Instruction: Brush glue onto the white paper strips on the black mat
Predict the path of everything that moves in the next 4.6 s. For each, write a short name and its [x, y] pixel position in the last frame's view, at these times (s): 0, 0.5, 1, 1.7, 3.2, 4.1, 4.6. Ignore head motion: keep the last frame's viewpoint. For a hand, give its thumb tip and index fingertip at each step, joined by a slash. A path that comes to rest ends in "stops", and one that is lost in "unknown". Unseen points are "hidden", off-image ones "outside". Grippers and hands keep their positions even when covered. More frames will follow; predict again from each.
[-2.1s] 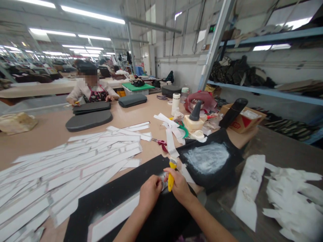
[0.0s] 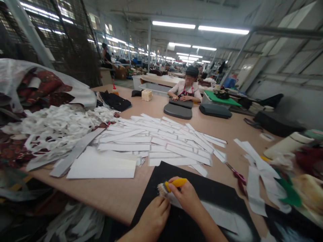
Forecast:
yellow-handled glue brush: [172, 185] [226, 208] [253, 213] [147, 166] [152, 179] [144, 184] [151, 189]
white paper strip: hidden hidden hidden hidden [115, 184] [95, 171] hidden
left hand: [169, 211]/[173, 206] [165, 211]/[172, 207] [159, 196]/[163, 197] [128, 177]/[131, 176] [135, 192]/[140, 192] [110, 175]/[110, 178] unknown
right hand: [173, 183]/[171, 184] [223, 204]/[221, 206] [244, 214]/[239, 205] [148, 174]/[141, 166] [148, 186]/[144, 181] [145, 195]/[137, 190] [148, 194]/[145, 187]

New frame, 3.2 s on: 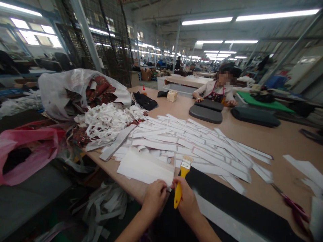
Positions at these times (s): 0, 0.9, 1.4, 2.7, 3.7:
yellow-handled glue brush: [181, 180] [172, 183] [182, 190] outside outside
white paper strip: [145, 176] [132, 162] hidden [233, 227] [226, 220]
left hand: [163, 188]/[167, 190] [143, 167]/[143, 170] unknown
right hand: [178, 187]/[173, 180] [173, 194]/[166, 187] [178, 194]/[176, 187] outside outside

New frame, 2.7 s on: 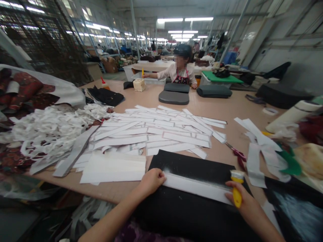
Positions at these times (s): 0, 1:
right hand: [227, 193]/[227, 186] [241, 199]/[228, 185]

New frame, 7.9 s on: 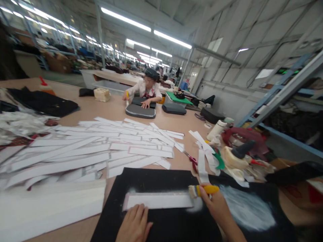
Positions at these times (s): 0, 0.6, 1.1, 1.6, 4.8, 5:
yellow-handled glue brush: [204, 190] [133, 192] [131, 199] [190, 182] [144, 188] [152, 188]
left hand: [151, 224]/[151, 211] [161, 228]/[157, 212] [160, 228]/[156, 213] [154, 220]/[156, 211] [136, 221]/[140, 213] [137, 222]/[142, 213]
right hand: [203, 191]/[202, 191] [135, 196]/[132, 199] [130, 196]/[129, 199] [188, 180]/[188, 184] [141, 186]/[142, 189] unknown

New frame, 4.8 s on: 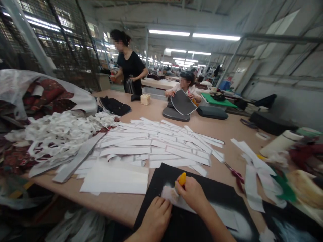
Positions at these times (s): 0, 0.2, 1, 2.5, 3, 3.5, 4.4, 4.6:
yellow-handled glue brush: [179, 184] [187, 187] [226, 204] [147, 195] [175, 171] [236, 210] [241, 213] [240, 212]
white paper strip: hidden hidden hidden hidden [145, 183] [195, 199] [199, 207] [198, 206]
left hand: [170, 211]/[174, 206] [171, 213]/[176, 207] [151, 195]/[151, 194] unknown

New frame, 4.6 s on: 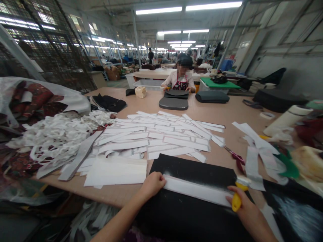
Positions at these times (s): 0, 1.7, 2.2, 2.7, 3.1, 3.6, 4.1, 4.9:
yellow-handled glue brush: [239, 192] [254, 198] [225, 185] [164, 172] [184, 163] [248, 189] [290, 213] [251, 205]
left hand: [165, 181]/[164, 183] [175, 200]/[181, 194] [182, 203]/[185, 195] [185, 206]/[188, 196] [182, 203]/[188, 196] [190, 198]/[195, 195] [228, 199]/[229, 202] [228, 195]/[229, 199]
right hand: [229, 197]/[229, 191] [245, 191]/[240, 194] [226, 185]/[224, 184] [164, 168]/[166, 169] [178, 165]/[178, 167] [249, 187]/[246, 189] [290, 210]/[279, 205] [251, 207]/[241, 194]

